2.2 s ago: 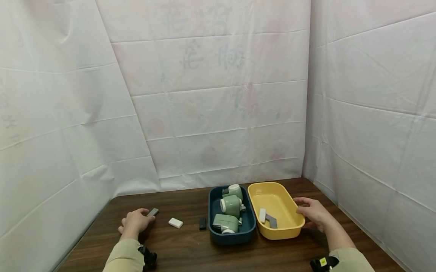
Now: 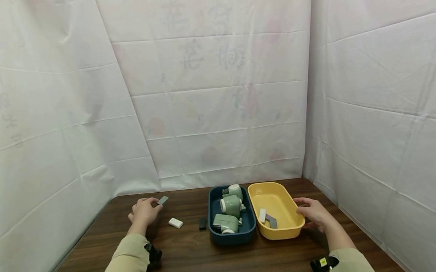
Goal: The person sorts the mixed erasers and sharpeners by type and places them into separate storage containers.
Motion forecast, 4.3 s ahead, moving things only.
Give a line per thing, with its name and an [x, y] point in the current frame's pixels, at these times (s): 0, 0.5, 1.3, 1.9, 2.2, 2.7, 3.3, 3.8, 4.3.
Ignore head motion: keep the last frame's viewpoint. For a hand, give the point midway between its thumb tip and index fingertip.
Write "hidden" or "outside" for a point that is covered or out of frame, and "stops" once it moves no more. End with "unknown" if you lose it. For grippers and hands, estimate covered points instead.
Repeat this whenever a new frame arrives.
gray eraser: [163, 200] [171, 196] [189, 189] [207, 186] [216, 187] [231, 188] [245, 192] [258, 197] [265, 201]
left hand: [153, 205] [162, 200] [180, 192] [199, 189] [208, 189] [223, 192] [237, 195] [250, 199] [257, 202]

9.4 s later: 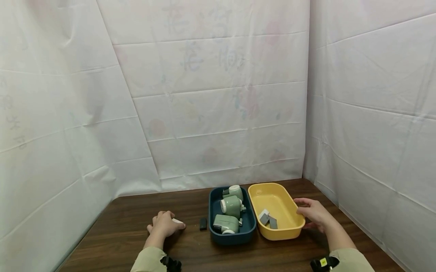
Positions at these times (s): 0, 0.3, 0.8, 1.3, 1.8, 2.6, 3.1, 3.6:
white eraser: [177, 222] [177, 222] [176, 222] [176, 221] [181, 214] [192, 200] [199, 195] hidden
left hand: [174, 223] [173, 223] [172, 225] [171, 225] [177, 217] [188, 201] [195, 195] unknown

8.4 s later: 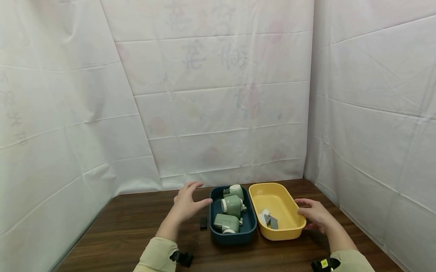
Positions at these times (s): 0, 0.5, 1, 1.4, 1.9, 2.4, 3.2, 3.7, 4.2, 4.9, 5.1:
black eraser: [204, 223] [204, 223] [204, 223] [204, 223] [204, 223] [204, 223] [203, 223] [203, 222] [200, 215] [200, 200] [203, 196]
left hand: [202, 193] [196, 200] [194, 206] [193, 212] [194, 217] [196, 222] [196, 225] [196, 224] [192, 216] [193, 201] [196, 197]

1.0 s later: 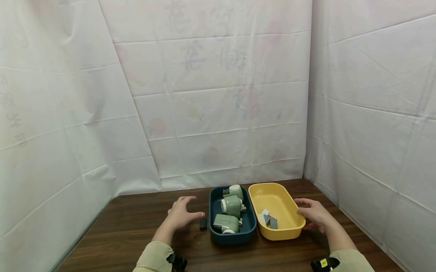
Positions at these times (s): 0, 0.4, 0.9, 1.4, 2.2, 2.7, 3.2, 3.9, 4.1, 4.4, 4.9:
black eraser: [203, 224] [203, 224] [203, 224] [203, 224] [203, 223] [203, 222] [200, 216] [200, 201] [203, 196] [208, 193] hidden
left hand: [194, 207] [193, 212] [194, 218] [196, 222] [196, 225] [195, 224] [192, 217] [193, 202] [195, 198] [201, 194] unknown

